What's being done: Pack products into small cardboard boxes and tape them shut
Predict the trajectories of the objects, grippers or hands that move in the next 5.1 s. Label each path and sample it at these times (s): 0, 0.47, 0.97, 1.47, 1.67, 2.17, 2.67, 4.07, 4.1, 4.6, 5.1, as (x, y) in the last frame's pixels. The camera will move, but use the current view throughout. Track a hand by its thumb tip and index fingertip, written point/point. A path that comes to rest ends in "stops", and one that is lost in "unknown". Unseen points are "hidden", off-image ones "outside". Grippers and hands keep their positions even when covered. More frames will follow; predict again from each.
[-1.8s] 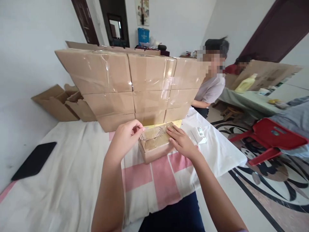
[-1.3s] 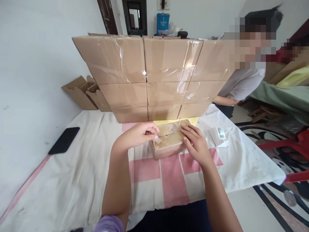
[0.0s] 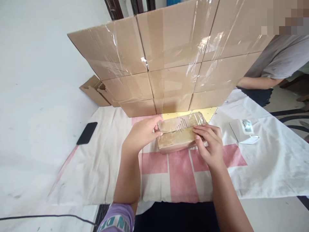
small cardboard box with striped tape marks: (182, 133) (181, 130) (180, 137) outside (286, 109) (267, 103) hidden hidden hidden hidden hidden
small cardboard box with notched flaps: (95, 92) (95, 92) (95, 92) (95, 92) (95, 92) (95, 92) (95, 92) (95, 88) (94, 88) (69, 98) (91, 110)
colorful printed snack packet: hidden hidden hidden hidden hidden hidden hidden (108, 94) (107, 94) (82, 90) (113, 121)
left hand: (160, 132)/(164, 124) (158, 119)/(158, 115) (157, 109)/(163, 115) (187, 135)/(182, 136) (186, 136)/(184, 137) (158, 173)/(160, 156) (111, 119)/(114, 119) (105, 97)/(87, 95) (105, 97)/(87, 94) (78, 111)/(66, 108) (91, 126)/(94, 124)
right hand: (196, 136)/(192, 132) (194, 137)/(191, 129) (196, 147)/(208, 118) outside (271, 115)/outside (198, 116)/(204, 101) (104, 113)/(102, 109) (106, 102)/(104, 96) (105, 102)/(103, 95) (68, 116)/(64, 100) (119, 132)/(115, 126)

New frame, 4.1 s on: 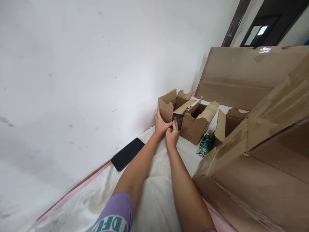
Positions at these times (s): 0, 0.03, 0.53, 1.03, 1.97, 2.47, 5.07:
small cardboard box with notched flaps: (171, 106) (171, 106) (144, 112) (154, 146) hidden hidden hidden
colorful printed snack packet: (178, 121) (178, 119) (172, 120) (175, 190) hidden hidden hidden
left hand: (173, 121)/(158, 108) (173, 121)/(159, 108) (140, 131)/(132, 117) (137, 164)/(142, 158) outside unknown
right hand: (170, 128)/(173, 118) (170, 128)/(172, 118) (126, 144)/(139, 118) outside/(168, 211) unknown

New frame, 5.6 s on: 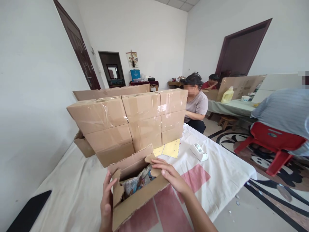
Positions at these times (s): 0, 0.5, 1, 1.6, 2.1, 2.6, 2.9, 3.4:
small cardboard box with notched flaps: (138, 188) (141, 189) (138, 178) (137, 178) (139, 180) (139, 181) (138, 181) (141, 188)
left hand: (108, 201)/(118, 181) (115, 218)/(114, 180) (125, 208)/(119, 187) (119, 199)/(105, 180) (118, 200)/(122, 186) (118, 199)/(122, 185) (117, 204)/(123, 183) (120, 202)/(124, 185)
right hand: (160, 173)/(152, 169) (170, 166)/(156, 170) (172, 164)/(160, 174) (160, 172)/(155, 162) (161, 174)/(158, 161) (159, 170)/(155, 166) (159, 170)/(155, 167) (168, 184)/(164, 173)

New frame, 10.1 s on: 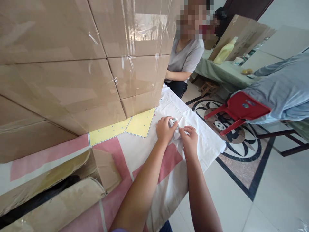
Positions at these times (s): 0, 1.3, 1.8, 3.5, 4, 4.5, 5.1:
left hand: (176, 121)/(173, 119) (180, 126)/(176, 124) (180, 128)/(177, 124) (179, 129)/(176, 123) (184, 132)/(176, 124) stops
right hand: (180, 127)/(179, 130) (185, 131)/(184, 133) (188, 134)/(186, 140) (187, 137)/(189, 145) (188, 139)/(189, 146) (185, 138)/(188, 145) (186, 139)/(187, 145)

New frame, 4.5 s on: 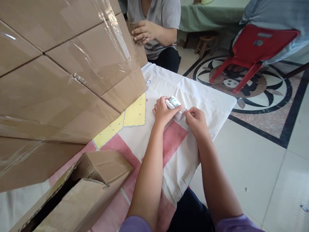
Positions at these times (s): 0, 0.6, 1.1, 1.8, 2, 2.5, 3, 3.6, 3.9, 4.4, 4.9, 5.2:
small cardboard box with notched flaps: (80, 193) (80, 193) (80, 193) (80, 193) (80, 193) (80, 193) (80, 193) (80, 193) (80, 193) (80, 193) (73, 197) (71, 199)
strip of clear tape: hidden hidden hidden hidden hidden (185, 114) (170, 151) hidden hidden outside outside outside
left hand: (181, 106)/(170, 100) (179, 106)/(170, 100) (179, 106)/(170, 100) (177, 106)/(164, 96) (176, 106)/(164, 97) (177, 108)/(165, 98) (158, 142)/(160, 137) unknown
right hand: (183, 111)/(189, 117) (184, 112)/(187, 118) (186, 112)/(187, 119) (186, 110)/(188, 118) (185, 112)/(188, 118) (184, 114)/(186, 119) (180, 151)/(173, 146) unknown

